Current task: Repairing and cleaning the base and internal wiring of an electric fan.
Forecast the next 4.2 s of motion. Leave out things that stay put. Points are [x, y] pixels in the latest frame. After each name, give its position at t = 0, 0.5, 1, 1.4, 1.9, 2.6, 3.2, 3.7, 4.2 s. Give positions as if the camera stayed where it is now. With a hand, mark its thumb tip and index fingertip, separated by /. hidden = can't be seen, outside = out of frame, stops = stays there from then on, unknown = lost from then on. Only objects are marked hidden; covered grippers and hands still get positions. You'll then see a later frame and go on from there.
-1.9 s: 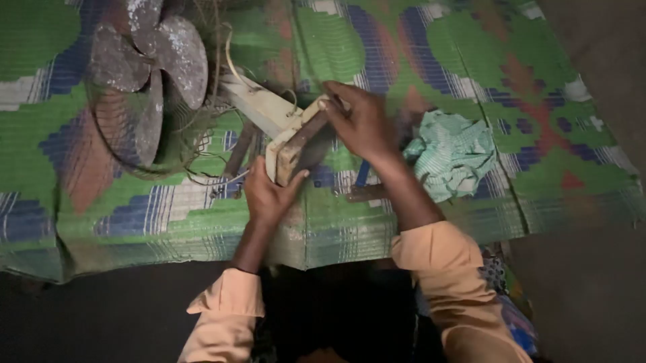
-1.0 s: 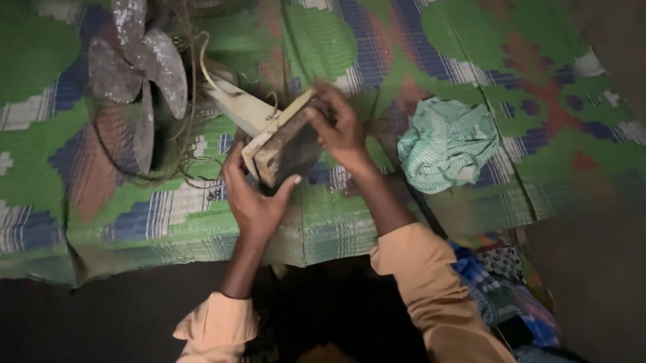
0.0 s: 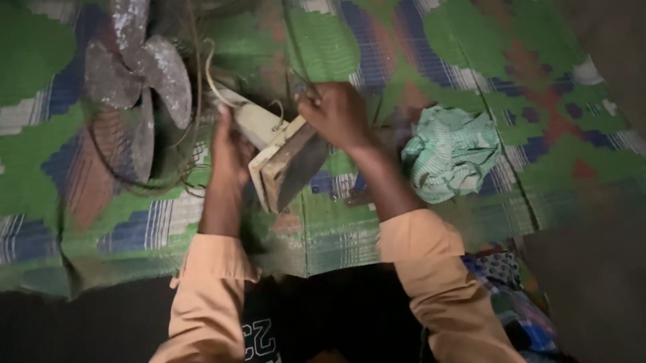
cream table fan: [232, 103] [231, 102] [257, 98] [275, 99] [274, 83] [276, 76] [280, 81] [276, 82] [278, 74]
black-handled screwdriver: [311, 93] [329, 107] [360, 157] [364, 184] [351, 149] [350, 132] [354, 115] [355, 116] [358, 110]
left hand: [222, 110]/[243, 103] [246, 100]/[229, 90] [273, 105]/[263, 97] [289, 115]/[275, 91] [284, 94]/[283, 82] [289, 175]/[267, 150] [295, 164]/[274, 149] [277, 189]/[261, 168] [277, 185]/[262, 168]
right hand: [298, 96]/[318, 108] [315, 106]/[326, 118] [344, 141]/[343, 144] [351, 164]/[350, 163] [340, 134]/[347, 143] [334, 139]/[346, 117] [338, 123]/[347, 115] [339, 122]/[343, 117] [342, 114]/[345, 111]

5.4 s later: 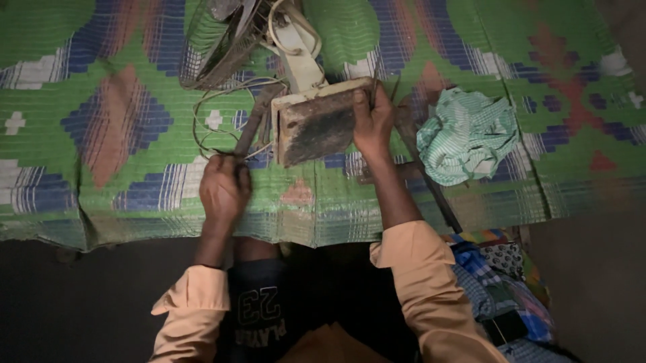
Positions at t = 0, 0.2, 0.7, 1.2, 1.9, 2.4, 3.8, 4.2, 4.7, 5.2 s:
black-handled screwdriver: [372, 93] [373, 93] [374, 93] [374, 168] [329, 193] [325, 160] [399, 146] [359, 141] [353, 153] [358, 161]
left hand: [243, 169]/[238, 159] [248, 174]/[248, 164] [303, 155]/[278, 129] [324, 121]/[291, 88] [322, 121]/[288, 99] [324, 123]/[292, 101] [323, 125]/[287, 101] [320, 126]/[283, 102] [321, 124]/[283, 103] [301, 170]/[259, 126]
right hand: [358, 92]/[356, 94] [359, 91]/[357, 85] [359, 94]/[356, 91] [365, 167]/[370, 157] [337, 173]/[329, 146] [320, 170]/[324, 138] [396, 159]/[398, 137] [361, 172]/[358, 145] [354, 174]/[351, 167] [361, 176]/[368, 160]

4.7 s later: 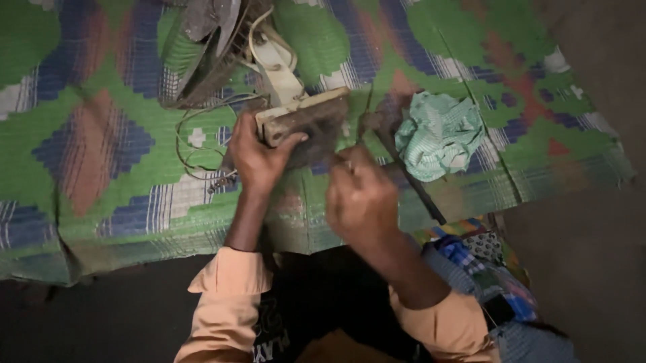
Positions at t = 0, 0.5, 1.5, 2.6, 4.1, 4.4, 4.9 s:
black-handled screwdriver: [338, 157] [344, 164] [339, 175] [367, 159] [364, 159] [383, 150] [364, 131]
left hand: [304, 135]/[267, 118] [288, 181]/[244, 142] [271, 196]/[245, 172] [290, 140]/[223, 101] [239, 159]/[228, 141] [321, 122]/[302, 88] [324, 130]/[309, 93]
right hand: [341, 177]/[338, 171] [348, 178]/[353, 162] [352, 175]/[355, 162] [364, 165]/[370, 162] [362, 166]/[370, 160] [381, 160]/[387, 146] [377, 149]/[371, 131]

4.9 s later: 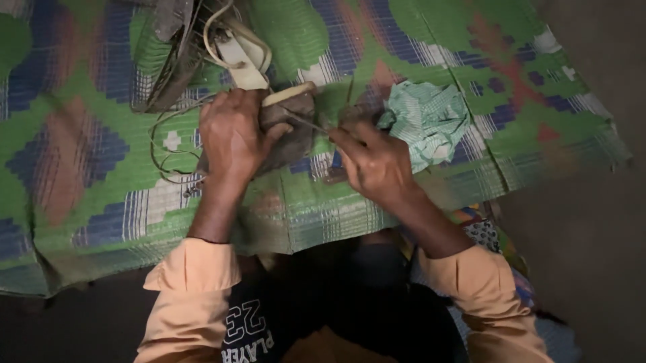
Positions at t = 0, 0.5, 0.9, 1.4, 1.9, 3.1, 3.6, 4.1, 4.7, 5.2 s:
black-handled screwdriver: [325, 131] [356, 127] [361, 125] [337, 160] [317, 169] [358, 211] [346, 177] [338, 179] [341, 172] [340, 171]
left hand: [286, 132]/[265, 93] [289, 132]/[265, 92] [288, 132]/[266, 92] [289, 132]/[265, 94] [289, 133]/[264, 94] [246, 183]/[244, 176] [307, 142]/[289, 83] [313, 134]/[292, 83] stops
right hand: [341, 149]/[332, 131] [370, 138]/[361, 121] [365, 141]/[358, 121] [341, 163]/[342, 144] [322, 180]/[319, 167] [363, 228]/[361, 205] [345, 188]/[346, 165] [335, 188]/[338, 168] [348, 191]/[345, 163] [347, 190]/[345, 163]

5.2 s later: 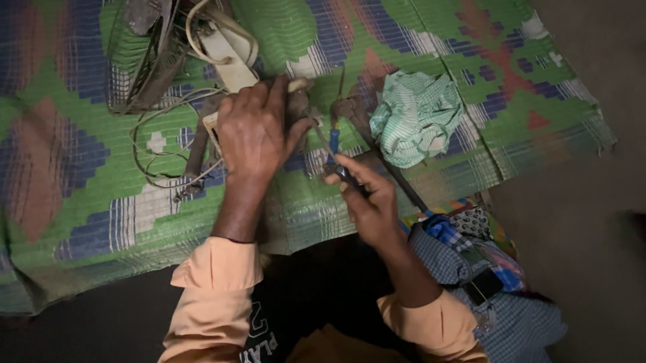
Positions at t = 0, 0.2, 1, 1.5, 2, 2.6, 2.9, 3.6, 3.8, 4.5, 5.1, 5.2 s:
black-handled screwdriver: [336, 166] [337, 168] [333, 168] [334, 156] [342, 160] [350, 162] [347, 161] [342, 156] [342, 159] [349, 167] stops
left hand: [308, 125]/[279, 76] [307, 126]/[279, 77] [304, 126]/[282, 76] [303, 112]/[285, 91] [306, 113]/[286, 85] [306, 124]/[280, 91] [307, 121]/[281, 84] [309, 123]/[285, 89] [306, 122]/[283, 88] [307, 120]/[282, 82] stops
right hand: [344, 186]/[340, 158] [343, 187]/[338, 159] [337, 182]/[334, 157] [341, 177]/[334, 150] [342, 175]/[338, 147] [359, 176]/[359, 147] [352, 173]/[350, 156] [352, 181]/[351, 158] [352, 176]/[348, 157] [349, 178]/[346, 155] [349, 175]/[355, 149] [355, 178]/[356, 154]

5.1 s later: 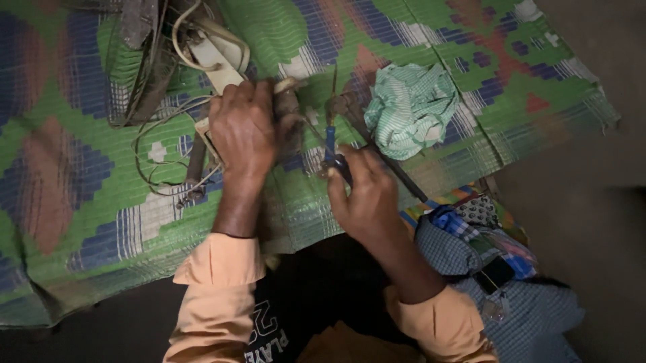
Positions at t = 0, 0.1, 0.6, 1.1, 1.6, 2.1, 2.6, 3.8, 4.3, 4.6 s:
black-handled screwdriver: [335, 159] [337, 156] [338, 157] [340, 163] [339, 157] [338, 158] [339, 157] [342, 161] [358, 146] [347, 155]
left hand: [296, 120]/[268, 83] [295, 119]/[265, 81] [293, 121]/[265, 82] [291, 119]/[266, 84] [292, 117]/[267, 78] [289, 118]/[266, 80] [290, 116]/[268, 78] [285, 117]/[291, 94] [291, 119]/[293, 104] [291, 117]/[285, 113]
right hand: [338, 169]/[343, 144] [344, 172]/[343, 148] [348, 169]/[346, 149] [343, 167]/[343, 149] [341, 170]/[339, 151] [343, 170]/[344, 151] [345, 167]/[349, 150] [347, 173]/[346, 163] [358, 154]/[361, 145] [347, 160]/[351, 152]

